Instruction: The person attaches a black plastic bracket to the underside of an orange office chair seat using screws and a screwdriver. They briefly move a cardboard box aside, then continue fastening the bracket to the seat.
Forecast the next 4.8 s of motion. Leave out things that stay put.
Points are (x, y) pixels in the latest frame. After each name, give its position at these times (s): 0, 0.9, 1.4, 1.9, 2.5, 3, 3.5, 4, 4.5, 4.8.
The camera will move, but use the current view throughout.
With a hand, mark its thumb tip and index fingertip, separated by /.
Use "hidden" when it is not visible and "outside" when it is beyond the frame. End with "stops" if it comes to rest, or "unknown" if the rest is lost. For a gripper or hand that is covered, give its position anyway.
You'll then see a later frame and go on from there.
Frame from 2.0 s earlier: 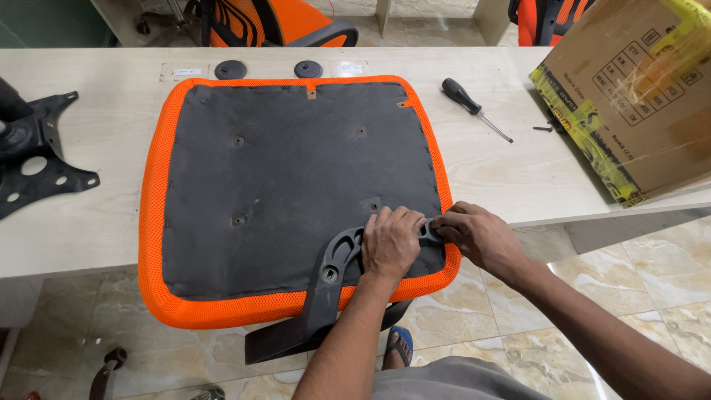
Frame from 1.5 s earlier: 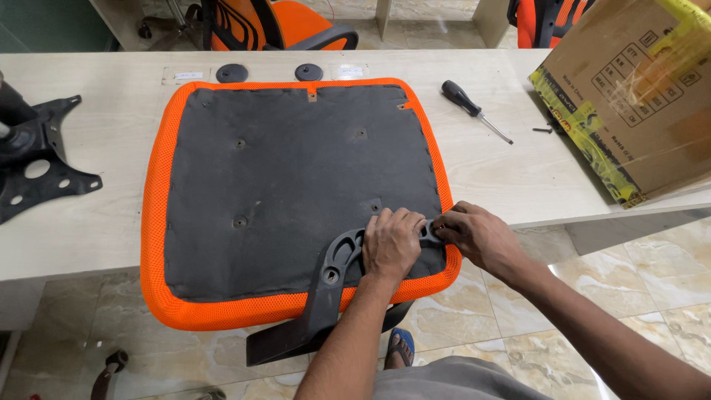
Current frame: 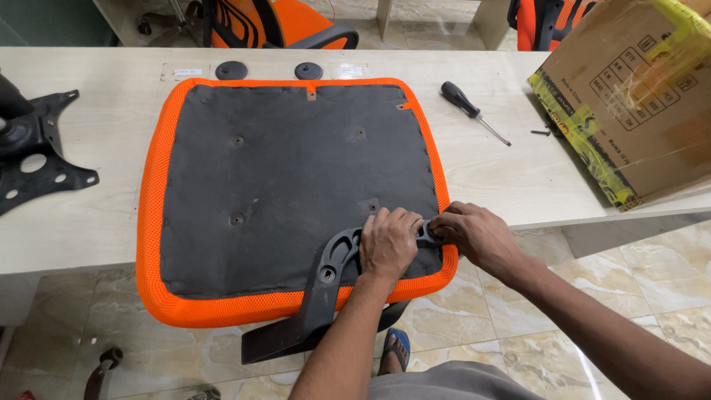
open cardboard box with yellow tape: (630, 93) (630, 93) (630, 93) (630, 93) (639, 85) outside outside outside outside outside
metal screw with washer: (432, 230) (441, 222) (358, 201) stops
left hand: (421, 221)/(417, 221) (431, 208)/(429, 209) (506, 182)/(500, 183) outside/(667, 96) outside/(643, 80) outside/(677, 6) outside outside outside/(315, 0) outside
right hand: (438, 235)/(436, 226) (444, 224)/(441, 216) (530, 181)/(523, 173) outside outside outside outside outside outside outside

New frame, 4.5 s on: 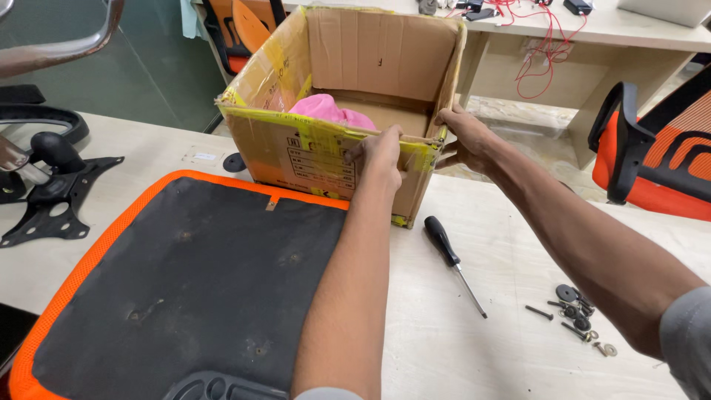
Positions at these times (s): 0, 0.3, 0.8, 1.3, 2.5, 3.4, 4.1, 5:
open cardboard box with yellow tape: (347, 113) (341, 111) (338, 117) (352, 115) (255, 155) (60, 303) (80, 357) (133, 293)
left hand: (400, 130)/(349, 162) (398, 115)/(341, 156) (415, 109)/(388, 98) (367, 117)/(310, 151) (235, 332)/(192, 314) unknown
right hand: (436, 118)/(430, 109) (435, 112)/(431, 115) (432, 119)/(431, 120) (436, 133)/(424, 140) (359, 372)/(382, 263) unknown

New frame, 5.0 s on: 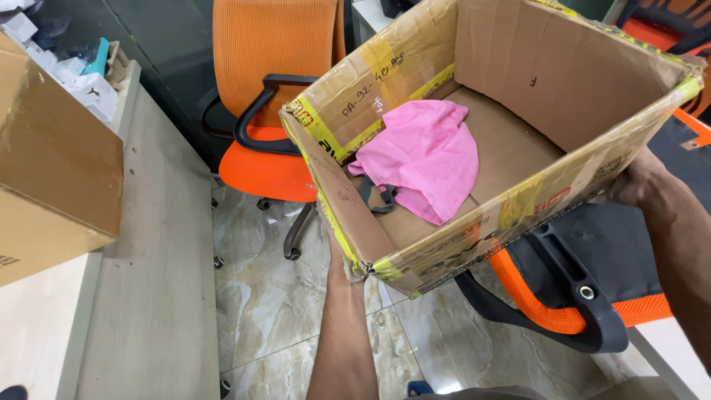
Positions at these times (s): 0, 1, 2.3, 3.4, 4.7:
open cardboard box with yellow tape: (483, 144) (249, 31) outside outside outside
left hand: (328, 196)/(345, 185) outside outside outside (64, 44)/(62, 45)
right hand: (614, 122)/(583, 138) (365, 42)/(348, 49) outside outside (112, 43)/(112, 42)

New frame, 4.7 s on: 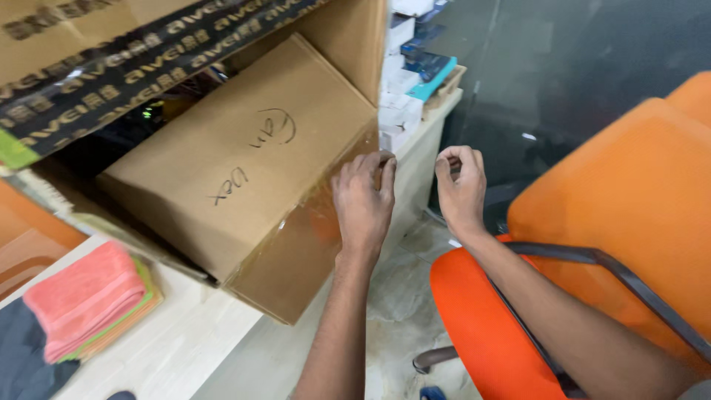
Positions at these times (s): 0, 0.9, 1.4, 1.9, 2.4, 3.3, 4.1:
left hand: (393, 163)/(392, 159) outside unknown
right hand: (443, 159)/(443, 158) outside unknown

